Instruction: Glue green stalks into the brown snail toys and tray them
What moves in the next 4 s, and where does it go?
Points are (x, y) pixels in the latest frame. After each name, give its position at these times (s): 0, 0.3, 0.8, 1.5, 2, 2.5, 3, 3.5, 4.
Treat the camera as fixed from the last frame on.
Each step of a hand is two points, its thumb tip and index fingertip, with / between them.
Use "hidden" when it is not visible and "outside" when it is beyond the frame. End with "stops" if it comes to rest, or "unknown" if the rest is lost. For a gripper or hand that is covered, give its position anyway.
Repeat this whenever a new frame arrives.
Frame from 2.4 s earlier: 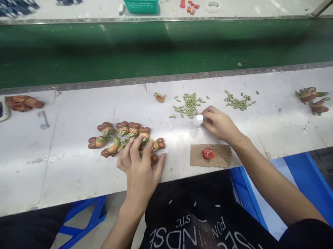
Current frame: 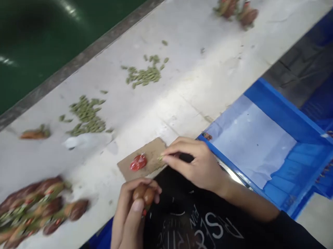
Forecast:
brown and green snail toy: hidden (140, 201) (126, 203) (134, 193) (133, 192) (125, 209) (131, 209) (132, 218) (81, 225)
small green stalk: (160, 158) (141, 168) (134, 177) (139, 172) (135, 180) (128, 192) (129, 196) (127, 206) (78, 212)
right hand: (161, 159)/(159, 162) (148, 165)/(140, 170) (141, 175)/(131, 182) (141, 170)/(139, 173) (144, 177)/(130, 186) (128, 191)/(127, 192) (134, 193)/(123, 201) (135, 201)/(118, 217) (163, 94)/(157, 85)

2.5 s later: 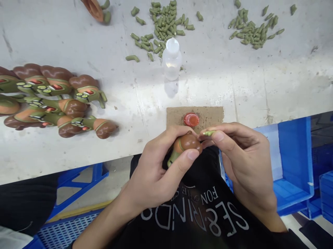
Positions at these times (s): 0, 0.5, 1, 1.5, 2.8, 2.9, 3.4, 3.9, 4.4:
brown and green snail toy: (185, 147) (187, 151) (190, 159) (166, 135) (159, 106) (158, 104) (175, 121) (167, 122) (167, 123)
small green stalk: (208, 133) (202, 137) (203, 145) (182, 118) (171, 93) (170, 90) (182, 100) (167, 103) (167, 104)
small green stalk: hidden hidden hidden hidden (228, 109) (229, 111) (206, 119) (196, 124) (198, 126)
left hand: (197, 147)/(199, 140) (200, 150)/(205, 141) (204, 160)/(209, 155) (170, 119)/(183, 144) (169, 101)/(168, 99) (169, 101)/(168, 99) (197, 121)/(181, 115) (180, 121)/(167, 115) (180, 120)/(167, 115)
right hand: (207, 132)/(208, 132) (200, 138)/(202, 138) (203, 145)/(203, 148) (266, 63)/(266, 50) (228, 110)/(228, 107) (228, 112)/(228, 108) (206, 120)/(206, 117) (204, 128)/(194, 128) (206, 130)/(194, 129)

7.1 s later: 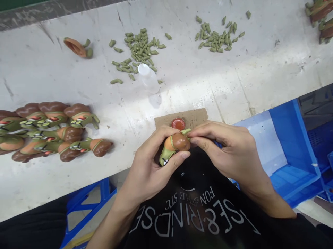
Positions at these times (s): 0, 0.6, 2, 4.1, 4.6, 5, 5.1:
brown and green snail toy: (175, 145) (178, 137) (176, 136) hidden (209, 102) (236, 85) (236, 85)
small green stalk: (186, 131) (185, 123) hidden hidden (204, 91) hidden hidden
small green stalk: (189, 138) (181, 129) (186, 128) hidden (213, 90) hidden hidden
folded white paper strip: hidden outside outside outside (93, 147) (183, 153) (194, 151)
left hand: (190, 149)/(187, 144) (177, 130)/(184, 143) (180, 121)/(188, 135) unknown
right hand: (189, 139)/(185, 144) (191, 119)/(183, 111) (192, 129)/(181, 121) unknown

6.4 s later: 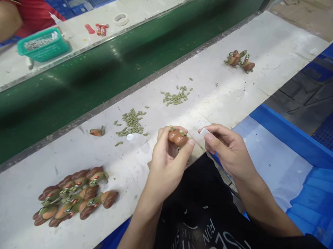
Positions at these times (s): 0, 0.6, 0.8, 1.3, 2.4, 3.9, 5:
brown and green snail toy: (177, 138) (165, 166) (163, 170) (159, 170) (164, 167) (166, 168) (169, 169)
small green stalk: (172, 129) (161, 155) (160, 158) (158, 157) (163, 155) (161, 156) (167, 156)
small green stalk: (183, 132) (173, 155) (172, 158) (169, 159) (174, 157) (174, 156) (177, 157)
folded white paper strip: (206, 135) (182, 164) (183, 163) (179, 160) (183, 160) (189, 163) (191, 161)
left hand: (193, 138)/(186, 138) (172, 159)/(177, 171) (174, 164)/(175, 175) (167, 165)/(172, 177) (173, 161)/(175, 173) (174, 164)/(174, 168) (175, 162)/(178, 170)
right hand: (202, 133)/(199, 135) (181, 155)/(178, 165) (182, 155)/(179, 165) (178, 160)/(178, 162) (179, 161)/(177, 163) (180, 162)/(182, 171) (179, 160)/(182, 165)

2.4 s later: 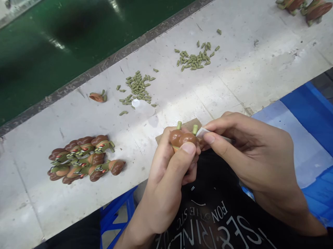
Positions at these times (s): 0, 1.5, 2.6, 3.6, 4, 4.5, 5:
brown and green snail toy: (183, 140) (184, 141) (190, 142) stops
small green stalk: (180, 125) (177, 125) (187, 127) (181, 126) (181, 125) stops
folded white paper strip: (208, 134) (216, 138) (220, 136) (227, 133) (223, 137) (215, 127) (219, 134)
left hand: (195, 134)/(194, 150) (195, 138)/(193, 143) (200, 134)/(198, 146) (198, 136)/(196, 149) (201, 136)/(197, 146) (199, 136)/(196, 145) (201, 136)/(195, 146)
right hand: (202, 135)/(200, 137) (205, 136)/(209, 147) (204, 133)/(207, 140) (204, 129)/(209, 139) (196, 136)/(205, 140) (200, 130)/(207, 136) (202, 130)/(206, 139)

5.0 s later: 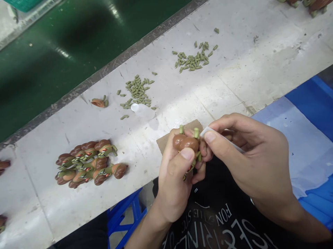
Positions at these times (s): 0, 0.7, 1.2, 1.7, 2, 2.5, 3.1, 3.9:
brown and green snail toy: (186, 145) (185, 143) (188, 153) (180, 150) (181, 151) (188, 157) (191, 160) (195, 170)
small green stalk: (182, 129) (181, 129) (181, 138) (172, 138) (172, 138) (179, 142) (185, 143) (189, 149)
small green stalk: (196, 132) (196, 132) (198, 140) (191, 137) (191, 138) (200, 146) (206, 151) (212, 159)
folded white paper strip: (219, 138) (219, 142) (205, 142) (198, 142) (199, 143) (225, 177) (232, 188) (233, 191)
left hand: (199, 140)/(194, 149) (198, 140)/(196, 149) (198, 158)/(192, 148) (187, 158)/(187, 147) (189, 151)/(187, 145) (195, 160)/(197, 153) (204, 167)/(200, 155) (216, 187)/(207, 163)
right hand: (201, 133)/(205, 142) (200, 135)/(201, 145) (194, 149)/(195, 147) (191, 149)/(182, 147) (197, 143)/(188, 149) (198, 150)/(204, 162) (201, 159)/(207, 165) (207, 165)/(212, 174)

